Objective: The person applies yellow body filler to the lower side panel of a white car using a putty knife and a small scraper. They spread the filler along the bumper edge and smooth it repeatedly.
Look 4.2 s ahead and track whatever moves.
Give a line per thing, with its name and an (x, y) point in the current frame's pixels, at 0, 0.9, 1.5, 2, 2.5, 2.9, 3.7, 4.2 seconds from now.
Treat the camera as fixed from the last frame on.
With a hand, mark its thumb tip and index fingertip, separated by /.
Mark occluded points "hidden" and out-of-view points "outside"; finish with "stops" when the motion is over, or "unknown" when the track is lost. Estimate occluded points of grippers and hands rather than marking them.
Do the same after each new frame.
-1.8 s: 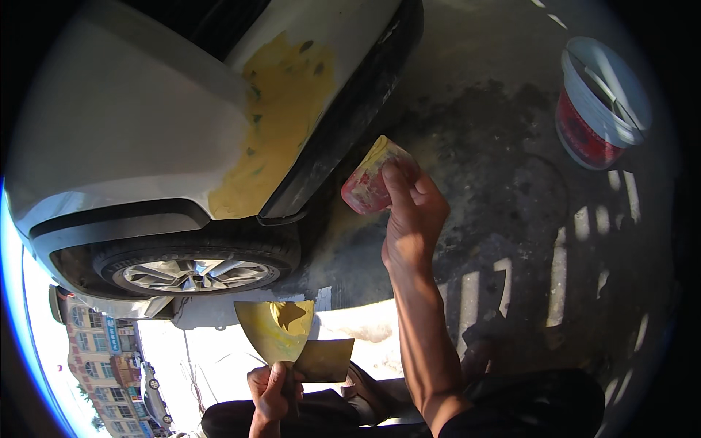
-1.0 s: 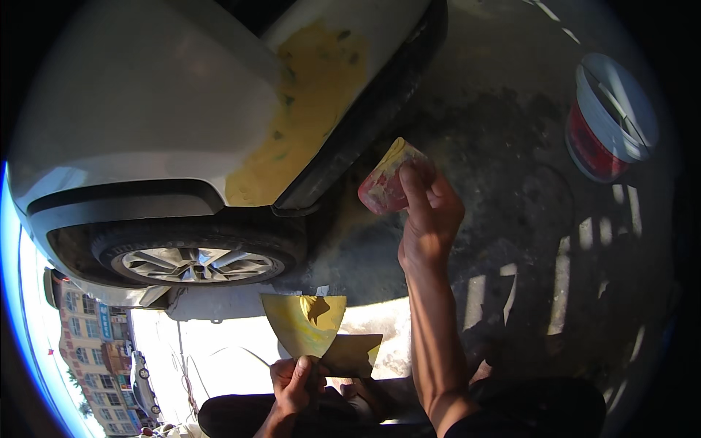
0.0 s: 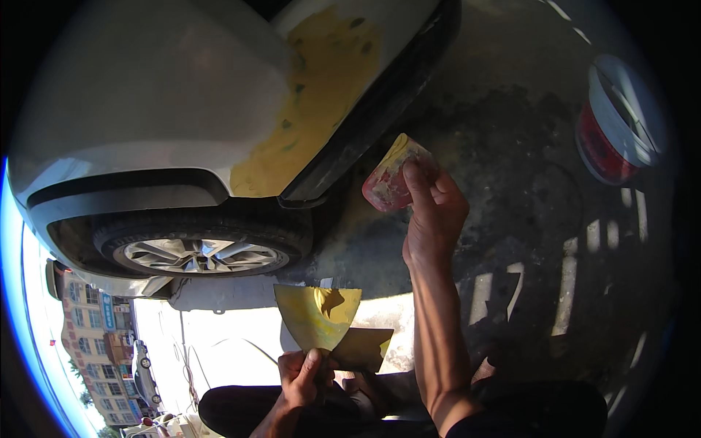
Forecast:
small red plastic scraper: (395, 175) (375, 181) (325, 206) (324, 283) (327, 273) (309, 289) (310, 169) (291, 166)
pair of metal putty knives with yellow filler: (328, 327) (325, 327) (311, 323) (307, 322) (298, 313) (304, 318) (297, 330) (291, 340)
left hand: (314, 350)/(333, 365) (313, 350)/(332, 367) (294, 352)/(320, 367) (286, 353)/(308, 374) (279, 349)/(303, 369) (289, 350)/(310, 365) (277, 357)/(302, 377) (272, 363)/(281, 390)
right hand: (414, 164)/(410, 155) (386, 175)/(383, 171) (329, 202)/(329, 185) (342, 283)/(312, 279) (347, 274)/(321, 271) (334, 303)/(309, 302) (318, 171)/(302, 157) (305, 171)/(284, 163)

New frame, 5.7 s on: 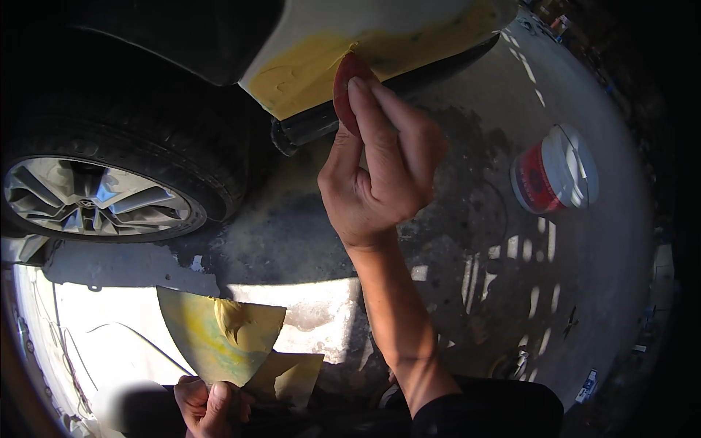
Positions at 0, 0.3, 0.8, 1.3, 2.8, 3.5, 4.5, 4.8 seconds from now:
small red plastic scraper: (349, 92) (330, 119) (387, 87) (337, 109) (365, 93) (340, 172) (370, 267) (386, 261)
pair of metal putty knives with yellow filler: (232, 345) (233, 345) (234, 348) (234, 347) (236, 347) (247, 336) (280, 312) (304, 307)
left hand: (217, 382)/(240, 406) (217, 384)/(241, 408) (217, 384)/(243, 409) (218, 384)/(243, 408) (219, 384)/(245, 409) (227, 378)/(248, 410) (259, 357)/(280, 382) (283, 354)/(295, 380)
right hand: (358, 107)/(359, 80) (337, 130)/(334, 111) (379, 100)/(398, 75) (338, 125)/(334, 101) (369, 106)/(374, 81) (347, 173)/(347, 146) (377, 264)/(364, 250) (397, 261)/(386, 241)

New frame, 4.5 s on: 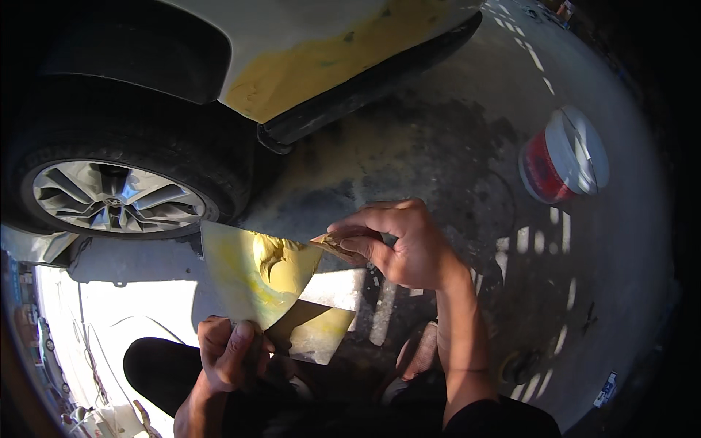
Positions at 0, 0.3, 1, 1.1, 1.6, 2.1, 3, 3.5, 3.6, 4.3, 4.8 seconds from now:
small red plastic scraper: (344, 245) (348, 235) (340, 223) (329, 236) (314, 235) (330, 209) (379, 186) (393, 185) (398, 181) (375, 227) (365, 229)
pair of metal putty knives with yellow filler: (267, 286) (289, 283) (330, 323) (332, 326) (306, 303) (282, 295) (293, 283) (294, 280) (293, 276) (292, 267) (285, 275)
left hand: (245, 322)/(266, 351) (266, 321)/(280, 351) (289, 347)/(298, 375) (288, 349)/(297, 378) (267, 334)/(281, 361) (252, 320)/(270, 350) (266, 306)/(281, 337) (269, 305)/(286, 333) (271, 303)/(288, 330) (278, 307)/(292, 334) (273, 311)/(285, 335)
right hand: (351, 242)/(337, 230) (358, 235)/(347, 217) (342, 201)/(329, 193) (329, 215)/(317, 210) (323, 225)/(313, 208) (333, 194)/(327, 186) (395, 172)/(386, 163) (401, 173)/(398, 163) (404, 170)/(402, 160) (387, 232)/(381, 223) (379, 238)/(369, 226)

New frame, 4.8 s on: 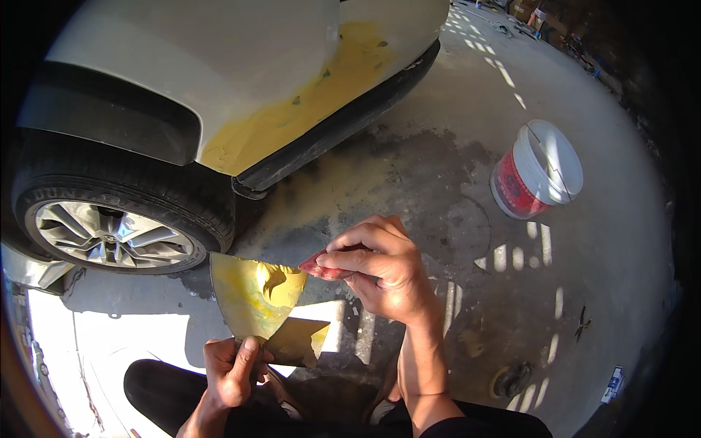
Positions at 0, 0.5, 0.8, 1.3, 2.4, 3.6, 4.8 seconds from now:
small red plastic scraper: (326, 265) (354, 239) (359, 235) (313, 268) (439, 44) (419, 58) (430, 61)
pair of metal putty knives with yellow filler: (263, 307) (267, 304) (271, 301) (264, 301) (259, 309) (257, 314) (253, 318)
right hand: (342, 272)/(328, 262) (358, 246)/(355, 233) (361, 241)/(359, 226) (328, 270)/(313, 266) (445, 45)/(445, 36) (419, 60)/(416, 47) (436, 51)/(435, 43)

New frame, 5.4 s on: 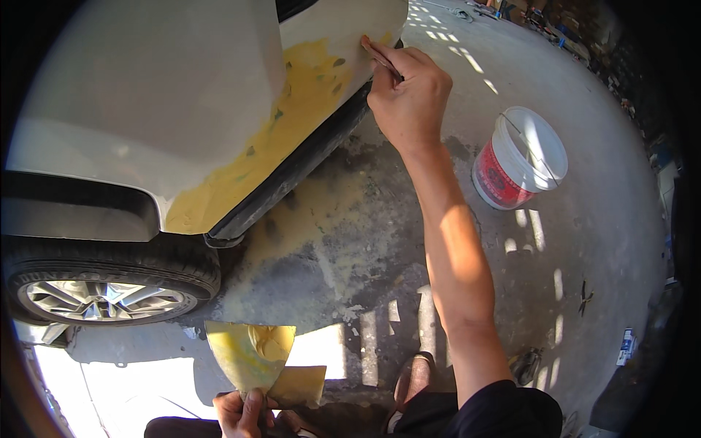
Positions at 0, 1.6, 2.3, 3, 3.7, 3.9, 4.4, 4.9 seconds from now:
small red plastic scraper: (381, 60) (380, 61) (383, 53) (391, 54) (416, 57) (405, 40) (410, 60) (391, 59)
right hand: (383, 61)/(374, 43) (378, 62)/(373, 46) (381, 55)/(377, 41) (393, 50)/(393, 45) (412, 59)/(410, 49) (405, 40)/(404, 30) (414, 54)/(412, 48) (395, 57)/(390, 46)

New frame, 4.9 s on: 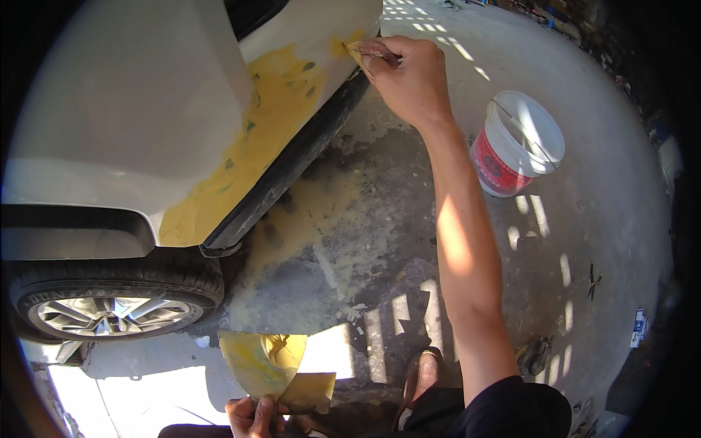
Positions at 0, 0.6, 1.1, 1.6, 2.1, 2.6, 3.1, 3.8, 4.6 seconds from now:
small red plastic scraper: (369, 55) (372, 41) (385, 61) (376, 52) (359, 75) (377, 57) (359, 59) (375, 44) (356, 66)
right hand: (373, 53)/(367, 42) (371, 40)/(366, 33) (383, 55)/(378, 45) (379, 45)/(379, 36) (361, 65)/(352, 58) (386, 52)/(380, 46) (358, 60)/(358, 54) (373, 45)/(369, 34) (359, 69)/(357, 58)

